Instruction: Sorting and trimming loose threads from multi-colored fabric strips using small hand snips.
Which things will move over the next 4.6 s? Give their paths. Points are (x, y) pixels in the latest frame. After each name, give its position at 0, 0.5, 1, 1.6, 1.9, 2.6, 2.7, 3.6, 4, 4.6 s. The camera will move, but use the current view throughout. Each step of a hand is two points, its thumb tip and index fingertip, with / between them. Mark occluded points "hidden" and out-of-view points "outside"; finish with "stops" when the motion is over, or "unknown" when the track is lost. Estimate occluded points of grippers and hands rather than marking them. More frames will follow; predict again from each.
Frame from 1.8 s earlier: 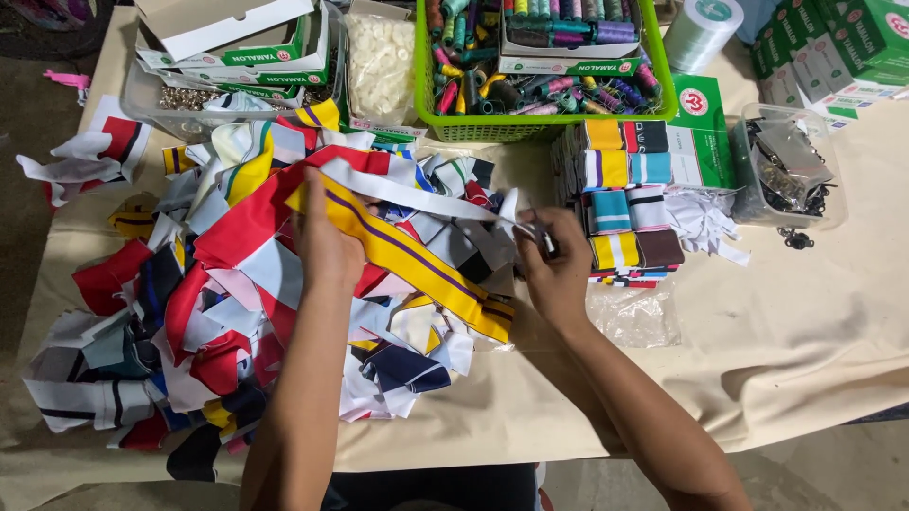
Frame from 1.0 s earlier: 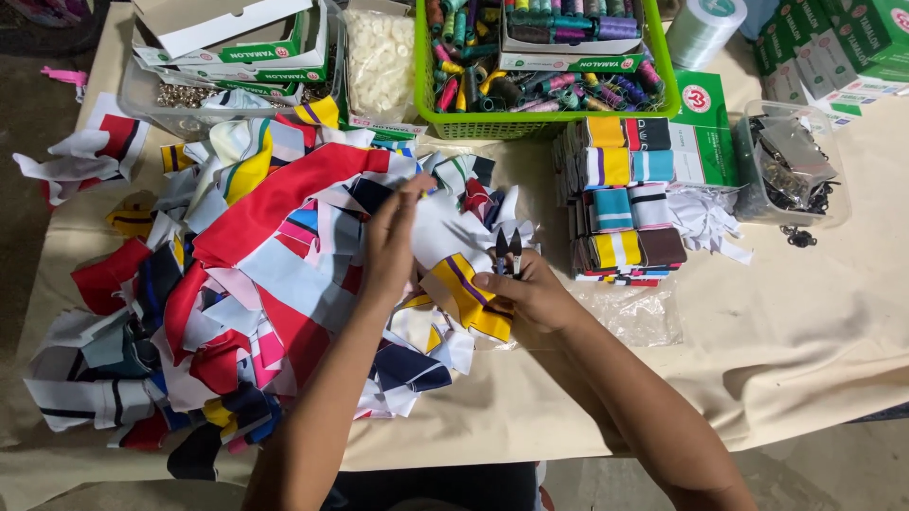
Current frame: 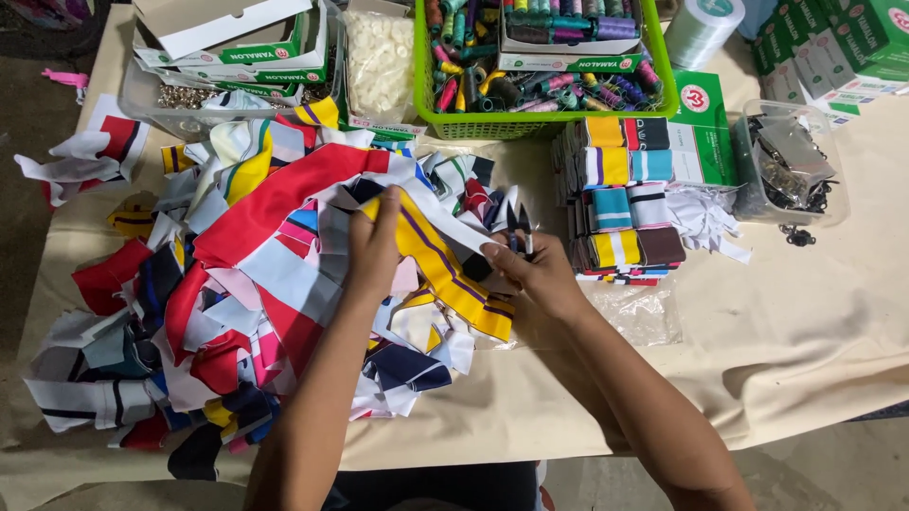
small black thread snips: (520, 236) (577, 231) (515, 254) (539, 231) (515, 236) (524, 230) (540, 224) (525, 229) (525, 242) (512, 247)
yellow fabric strip with purple stripe: (430, 258) (394, 242) (474, 283) (486, 280) (468, 276) (462, 276) (470, 265) (472, 268) (479, 278) (468, 264)
white fabric strip: (438, 217) (401, 216) (484, 218) (485, 230) (478, 238) (479, 232) (499, 240) (495, 242) (475, 230) (484, 236)
left hand: (392, 190)/(396, 207) (290, 175)/(312, 170) (477, 238)/(482, 238) (482, 242)/(489, 267) (454, 224)/(463, 252) (430, 206)/(464, 216) (444, 212)/(487, 231) (472, 232)/(474, 228) (480, 234)/(470, 239) (454, 230)/(459, 248)
right hand: (485, 250)/(490, 260) (554, 213)/(565, 196) (469, 254)/(482, 270) (492, 230)/(510, 254) (470, 247)/(482, 266) (484, 242)/(493, 250) (497, 229)/(509, 238) (487, 244)/(504, 260) (487, 247)/(499, 264) (490, 251)/(488, 265)

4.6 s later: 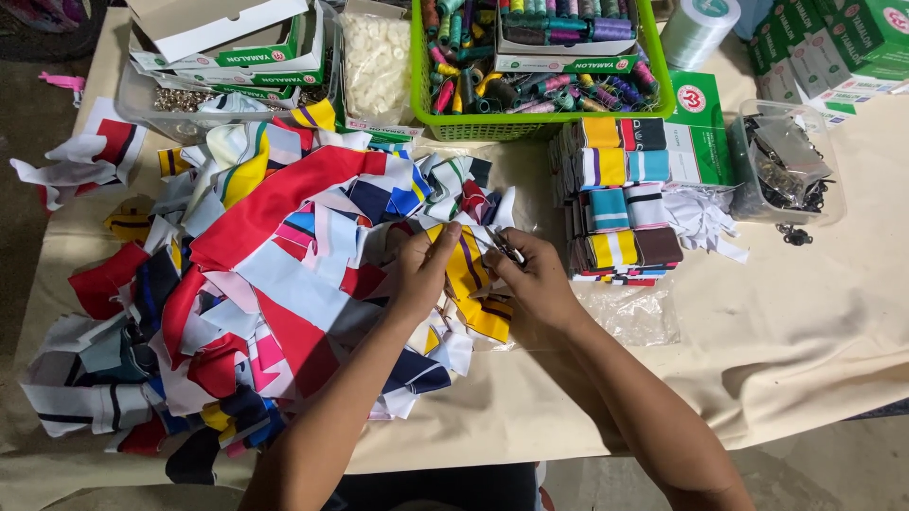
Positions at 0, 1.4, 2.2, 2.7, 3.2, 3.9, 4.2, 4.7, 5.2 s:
small black thread snips: (508, 248) (530, 224) (520, 234) (516, 229) (513, 239) (519, 236) (521, 235) (521, 232) (532, 225)
yellow fabric strip with purple stripe: (464, 265) (457, 250) (470, 255) (471, 267) (473, 279) (466, 273) (468, 272) (471, 275) (475, 243)
white fabric strip: (480, 237) (480, 230) (495, 231) (492, 241) (487, 246) (477, 236) (478, 236) (477, 225) (485, 203)
left hand: (451, 231)/(455, 249) (436, 218)/(449, 225) (478, 245)/(478, 251) (470, 240)/(462, 254) (482, 233)/(474, 250) (444, 215)/(442, 244) (443, 214)/(439, 245) (460, 221)/(453, 234) (472, 198)/(463, 201)
right hand: (486, 252)/(485, 267) (495, 240)/(498, 243) (468, 240)/(484, 256) (482, 252)/(489, 265) (480, 265)/(486, 276) (488, 261)/(483, 261) (489, 261)/(482, 259) (485, 251)/(486, 263) (500, 223)/(492, 250)

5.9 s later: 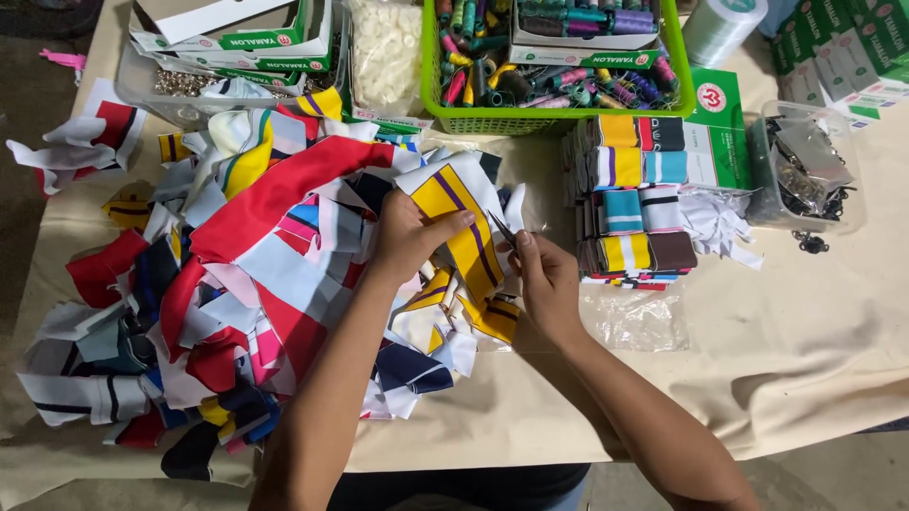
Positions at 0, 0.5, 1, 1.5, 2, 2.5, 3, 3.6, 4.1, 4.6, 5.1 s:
small black thread snips: (507, 236) (509, 242) (513, 244) (514, 244) (514, 243) (513, 249) (514, 258) (514, 259) (517, 256) stops
yellow fabric strip with purple stripe: (466, 234) (470, 231) (473, 230) (477, 232) (479, 231) (480, 232) (484, 235) (485, 237) (486, 242) stops
white fabric strip: (477, 185) (488, 190) (493, 190) (497, 193) (499, 193) (500, 196) (505, 199) stops
left hand: (476, 217)/(457, 188) (488, 227)/(468, 193) (492, 229)/(469, 196) (502, 233)/(481, 202) (498, 234)/(480, 203) (504, 235)/(483, 206) (506, 244)/(491, 212) (507, 245)/(490, 213) (506, 250)/(491, 216) (514, 253)/(498, 217) (513, 255)/(495, 217)

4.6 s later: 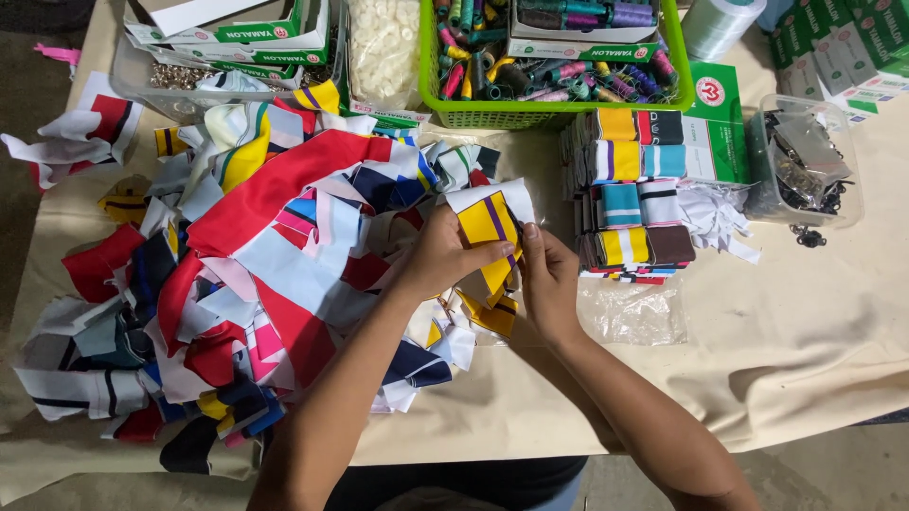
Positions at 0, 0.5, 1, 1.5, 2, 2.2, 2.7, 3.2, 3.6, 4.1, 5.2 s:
white fabric strip: (508, 194) (511, 193) (511, 194) (511, 198) (510, 196) (511, 197) (509, 198) (507, 201) (501, 203) (494, 206) (489, 207)
left hand: (514, 246)/(497, 210) (513, 248)/(494, 211) (513, 249)/(494, 213) (524, 253)/(505, 214) (513, 255)/(492, 214) (511, 258)/(491, 217) (510, 262)/(491, 220) (509, 264)/(491, 221) (507, 268)/(486, 224) stops
right hand: (530, 226)/(500, 234) (531, 222)/(500, 232) (530, 225)/(501, 233) (531, 223)/(503, 237) (533, 218)/(503, 256) (533, 217)/(500, 252) (532, 220)/(500, 247) (533, 217)/(501, 248) (533, 216)/(504, 259) (527, 219)/(500, 244) (524, 220)/(499, 247)

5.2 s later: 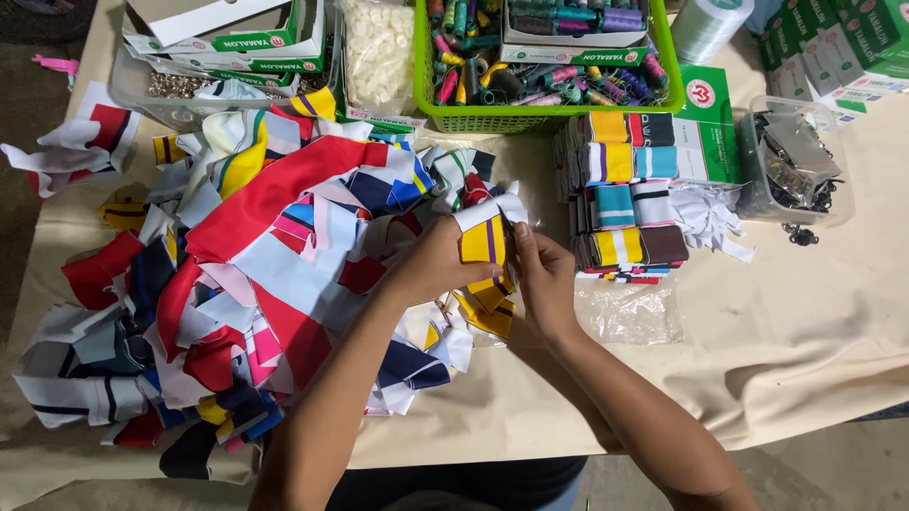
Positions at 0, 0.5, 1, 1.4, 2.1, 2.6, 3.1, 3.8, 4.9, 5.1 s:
small black thread snips: (510, 236) (537, 208) (528, 228) (524, 220) (526, 218) (530, 220) (539, 211) (533, 226) (525, 232) (519, 232)
yellow fabric strip with purple stripe: (484, 253) (440, 237) (448, 271) (449, 266) (459, 254) (459, 258) (455, 256) (476, 258) (461, 253) (460, 256)
white fabric strip: (486, 212) (463, 197) (483, 251) (486, 235) (491, 222) (497, 244) (495, 251) (498, 259) (495, 267) (495, 267)
left hand: (499, 274)/(480, 233) (417, 179)/(429, 194) (483, 258)/(475, 259) (479, 227)/(466, 249) (479, 243)/(476, 260) (473, 256)/(488, 245) (476, 224)/(482, 219) (474, 214)/(472, 224) (471, 232)/(485, 215) (478, 230)/(485, 217)
right hand: (519, 225)/(496, 251) (538, 214)/(519, 231) (497, 238)/(513, 263) (492, 242)/(496, 256) (497, 229)/(496, 239) (481, 225)/(493, 245) (514, 217)/(515, 205) (502, 225)/(501, 241) (496, 235)/(499, 233) (489, 236)/(497, 235)

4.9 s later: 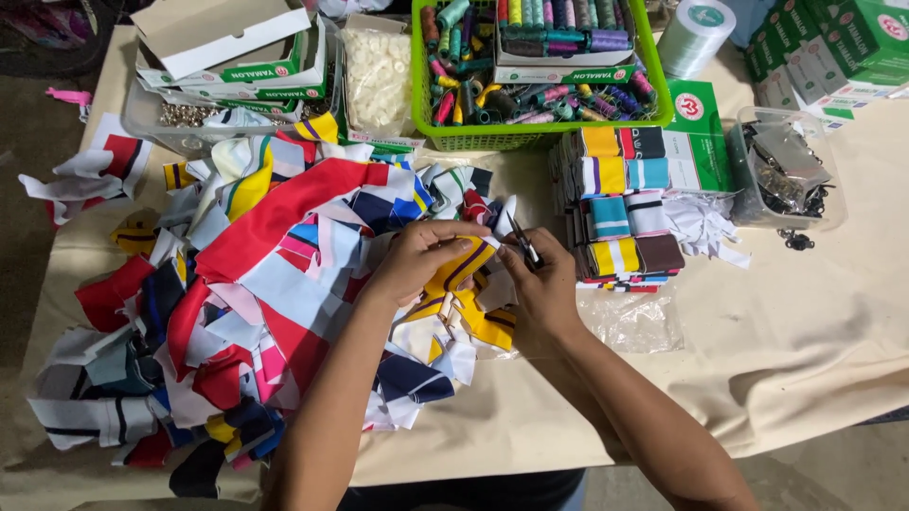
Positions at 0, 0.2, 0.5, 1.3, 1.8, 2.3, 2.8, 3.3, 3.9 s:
yellow fabric strip with purple stripe: (463, 264) (462, 267) (460, 258) (471, 270) (478, 276) (482, 271) (472, 268) (446, 257) (454, 272)
white fabric strip: (496, 277) (496, 277) (493, 268) (492, 236) (489, 237) (494, 228) (485, 224) (478, 247) (476, 231)
left hand: (472, 243)/(485, 227) (479, 241)/(485, 229) (473, 244)/(477, 218) (492, 263)/(503, 219) (488, 248)/(495, 224) (500, 259)/(509, 230) (476, 234)/(482, 215) (443, 215)/(443, 194) (473, 238)/(479, 198)
right hand: (496, 246)/(500, 244) (489, 247)/(497, 246) (492, 244)/(500, 245) (492, 247)/(500, 256) (497, 239)/(500, 253) (507, 236)/(505, 245) (502, 240)/(500, 247) (505, 230)/(506, 268) (515, 246)/(491, 261)

